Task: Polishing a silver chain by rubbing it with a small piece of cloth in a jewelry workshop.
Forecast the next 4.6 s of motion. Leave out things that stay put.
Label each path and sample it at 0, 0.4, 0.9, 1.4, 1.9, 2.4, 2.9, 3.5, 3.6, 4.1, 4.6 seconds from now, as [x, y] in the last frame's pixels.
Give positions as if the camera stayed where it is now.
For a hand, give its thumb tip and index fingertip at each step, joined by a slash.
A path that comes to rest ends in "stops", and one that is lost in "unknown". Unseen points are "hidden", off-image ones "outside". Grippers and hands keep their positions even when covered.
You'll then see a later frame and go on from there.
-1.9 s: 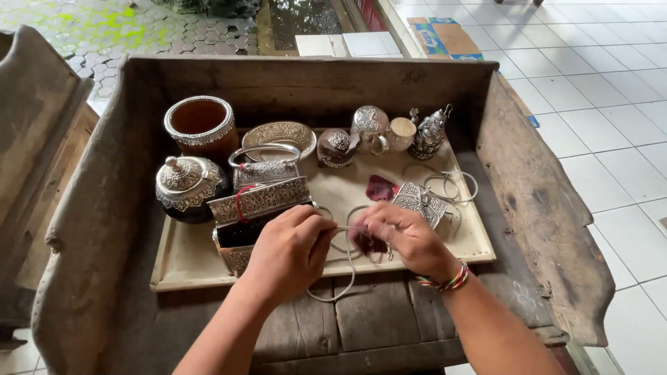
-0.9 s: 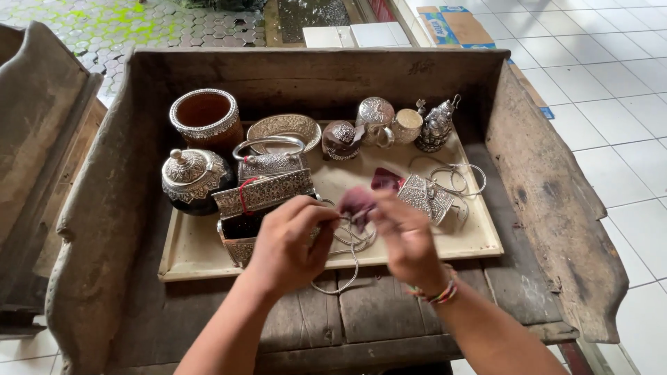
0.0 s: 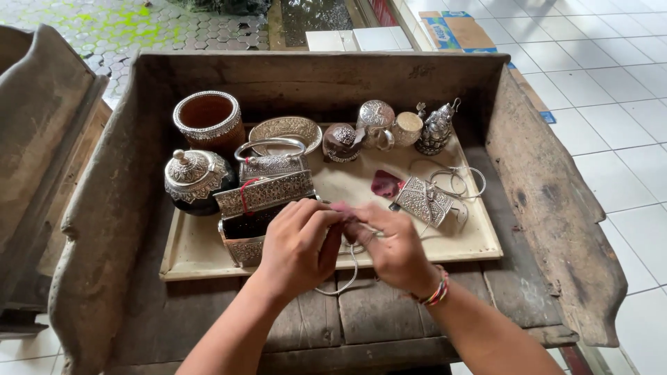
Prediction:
silver snake chain: [350, 255] [347, 228] [333, 217] [359, 249] [345, 216] [347, 226] [331, 235] [342, 244] [343, 231] [321, 193] [344, 233]
small maroon polishing cloth: [345, 215] [373, 215] [379, 219] [369, 237] [385, 213] [385, 219] [356, 244] [368, 247] [372, 243] [425, 203] [394, 219]
left hand: [339, 223]/[341, 221] [290, 194]/[296, 194] [179, 180]/[179, 191] [360, 234]/[357, 228] [327, 221]/[302, 193] [321, 222]/[287, 243] [344, 232]/[324, 208] [352, 239]/[330, 259] [342, 237]/[319, 256] [224, 179]/[225, 206] [320, 203]/[336, 206]
right hand: [345, 227]/[334, 220] [372, 208]/[366, 220] [377, 210]/[372, 225] [370, 228]/[365, 239] [392, 210]/[378, 216] [389, 219]/[378, 224] [363, 243]/[361, 248] [371, 237]/[370, 250] [378, 233]/[378, 247] [430, 190]/[425, 206] [400, 207]/[391, 216]

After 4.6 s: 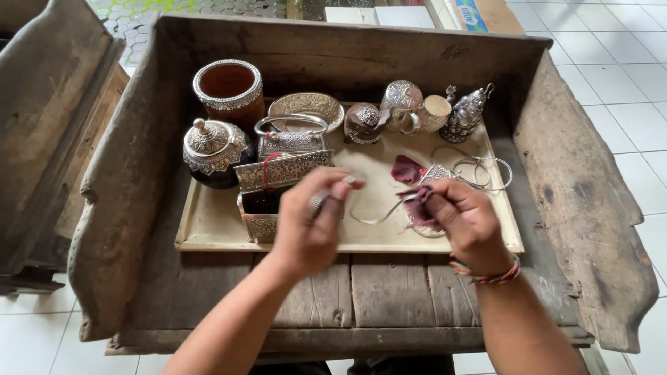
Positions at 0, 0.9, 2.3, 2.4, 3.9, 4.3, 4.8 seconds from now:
silver snake chain: [367, 217] [357, 170] [350, 179] [348, 196] [359, 239] [357, 212] [336, 189]
small maroon polishing cloth: [419, 206] [461, 188] [440, 192] [430, 176] [370, 214] [367, 235] [417, 239]
left hand: [347, 183]/[362, 188] [256, 155]/[267, 169] [293, 162]/[292, 180] [323, 175]/[316, 189] [373, 204]/[368, 215] [353, 192]/[347, 205] [252, 141]/[256, 162]
right hand: [427, 194]/[416, 203] [468, 174]/[460, 192] [438, 196]/[434, 198] [445, 179]/[436, 178] [375, 221]/[374, 201] [373, 220]/[365, 229] [424, 225]/[420, 240]

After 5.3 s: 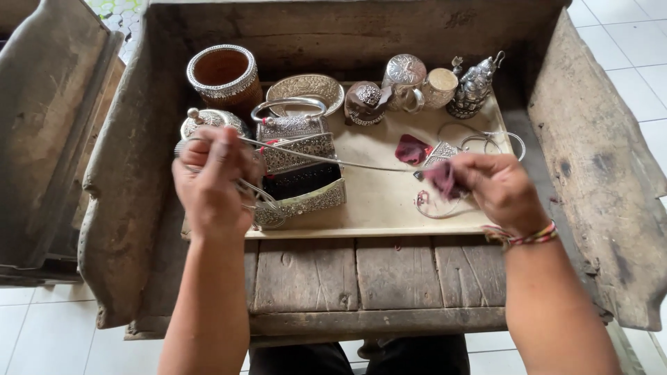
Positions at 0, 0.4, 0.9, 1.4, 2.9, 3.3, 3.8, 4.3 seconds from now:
silver snake chain: [333, 162] [358, 217] [373, 197] [390, 122] [384, 204] [381, 209] [382, 227] [383, 215]
small maroon polishing cloth: [443, 178] [393, 174] [413, 207] [610, 118] [385, 208] [393, 189] [387, 217] [383, 209]
left hand: [229, 131]/[231, 156] [376, 189]/[371, 193] [357, 189]/[355, 197] [278, 147]/[301, 142] [396, 209]/[385, 213] [386, 204]/[376, 204] [390, 210]/[384, 203] [379, 205]/[373, 204]
right hand: [458, 176]/[437, 177] [406, 175]/[386, 181] [405, 198]/[404, 213] [622, 107]/[614, 112] [398, 206]/[391, 199] [423, 205]/[411, 190] [386, 225]/[387, 210] [388, 211]/[380, 200]

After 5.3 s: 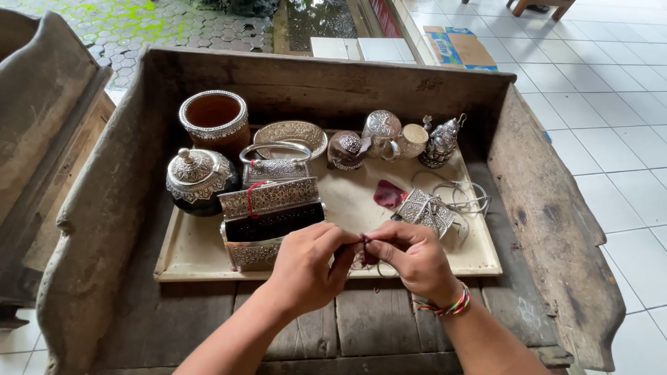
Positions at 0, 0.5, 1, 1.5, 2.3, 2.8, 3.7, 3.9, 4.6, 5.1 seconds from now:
silver snake chain: [370, 260] [356, 258] [362, 256] [362, 260] [356, 268] [365, 252] [351, 263] [353, 259] [365, 252] [355, 267]
small maroon polishing cloth: [367, 251] [347, 248] [351, 243] [353, 242] [349, 245] [383, 209] [358, 235] [353, 239] [378, 235] [358, 241]
left hand: [358, 245]/[354, 244] [343, 240]/[341, 240] [346, 234]/[341, 233] [350, 239]/[347, 236] [347, 241]/[344, 238] [341, 232]/[341, 227] [346, 233]/[348, 228] [350, 235]/[351, 231] [336, 229]/[331, 230] [349, 238]/[342, 241]
right hand: [369, 249]/[364, 242] [352, 246]/[346, 242] [361, 237]/[346, 227] [355, 243]/[353, 234] [353, 240]/[337, 231] [387, 218]/[375, 202] [375, 236]/[359, 230] [359, 236]/[353, 230] [377, 227]/[368, 232] [354, 232]/[347, 217]

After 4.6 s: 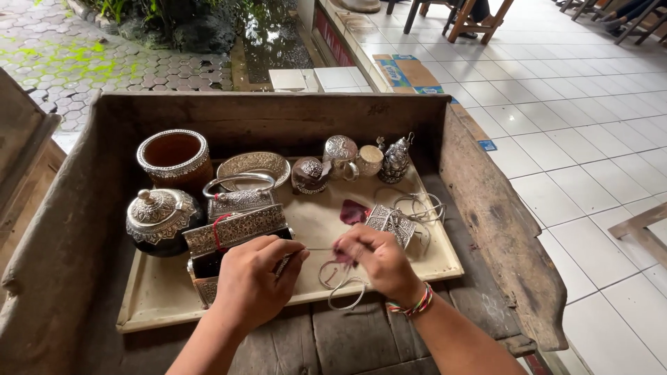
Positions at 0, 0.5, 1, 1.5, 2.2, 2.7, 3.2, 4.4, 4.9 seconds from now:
silver snake chain: [333, 271] [325, 287] [326, 285] [321, 287] [329, 286] [319, 293] [346, 244] [319, 262] [314, 263]
small maroon polishing cloth: [345, 253] [327, 261] [329, 252] [321, 265] [321, 271] [330, 286] [376, 211] [309, 268] [318, 265]
left hand: [304, 252]/[299, 253] [316, 259]/[310, 263] [312, 254]/[304, 258] [313, 256]/[311, 257] [312, 259]/[310, 261] [306, 267]/[306, 269] [274, 246]/[274, 248] [312, 260]/[303, 265] [310, 256]/[306, 257]
right hand: [343, 245]/[335, 251] [321, 253]/[313, 239] [334, 246]/[326, 238] [333, 258]/[324, 257] [328, 259]/[321, 265] [326, 268]/[326, 279] [397, 206]/[383, 202] [325, 251]/[313, 279] [341, 252]/[322, 256]

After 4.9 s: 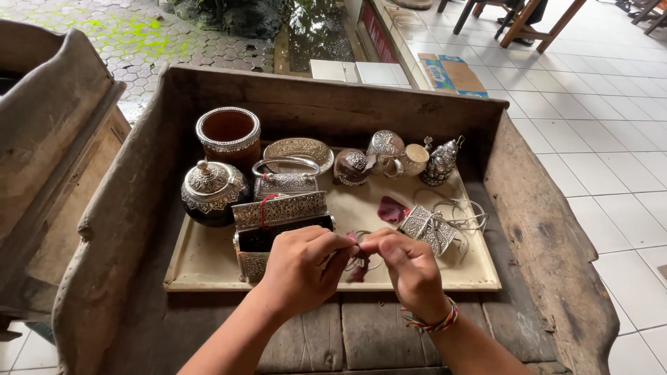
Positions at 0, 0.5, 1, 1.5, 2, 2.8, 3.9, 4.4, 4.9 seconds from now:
silver snake chain: [356, 254] [358, 257] [363, 240] [374, 231] [385, 242] [339, 206] [351, 238] [371, 266] [353, 220]
small maroon polishing cloth: [360, 257] [370, 287] [454, 307] [489, 293] [386, 254] [408, 252] [424, 235] [389, 266] [419, 208]
left hand: [355, 247]/[350, 247] [352, 254]/[346, 254] [279, 204]/[278, 203] [265, 191]/[262, 194] [383, 231]/[369, 244] [267, 167]/[262, 212] [322, 199]/[335, 216] [379, 246]/[376, 266] [335, 212]/[342, 241]
right hand: [385, 247]/[364, 248] [372, 264]/[364, 279] [450, 280]/[447, 296] [490, 281]/[478, 284] [386, 234]/[380, 254] [415, 232]/[409, 254] [435, 216]/[425, 223] [389, 246]/[382, 264] [443, 202]/[431, 207]

